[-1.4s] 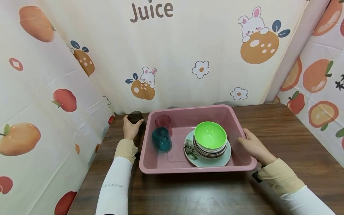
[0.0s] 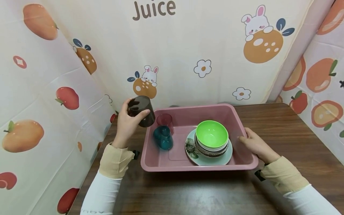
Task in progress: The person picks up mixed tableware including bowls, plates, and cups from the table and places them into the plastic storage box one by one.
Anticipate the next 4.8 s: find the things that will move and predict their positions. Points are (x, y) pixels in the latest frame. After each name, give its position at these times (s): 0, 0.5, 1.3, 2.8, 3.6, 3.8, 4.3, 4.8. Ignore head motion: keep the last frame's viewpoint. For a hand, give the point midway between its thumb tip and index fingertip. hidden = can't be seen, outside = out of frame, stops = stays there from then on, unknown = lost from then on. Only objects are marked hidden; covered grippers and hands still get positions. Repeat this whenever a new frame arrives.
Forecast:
dark translucent cup: (142, 111) (155, 119) (163, 132) (165, 150) (157, 154) stops
left hand: (140, 103) (154, 112) (165, 126) (148, 131) (148, 141) (149, 143) stops
right hand: (240, 135) (242, 128) (211, 117) (164, 149) (159, 155) stops

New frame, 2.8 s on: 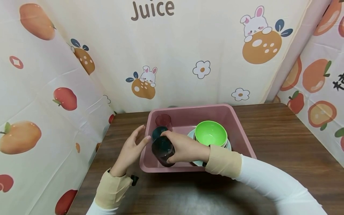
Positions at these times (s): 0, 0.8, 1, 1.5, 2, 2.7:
dark translucent cup: (163, 151) (156, 155) (155, 156) (155, 157) stops
left hand: (147, 132) (147, 142) stops
right hand: (163, 150) (157, 156) (157, 157) (157, 158) (158, 158) (157, 151)

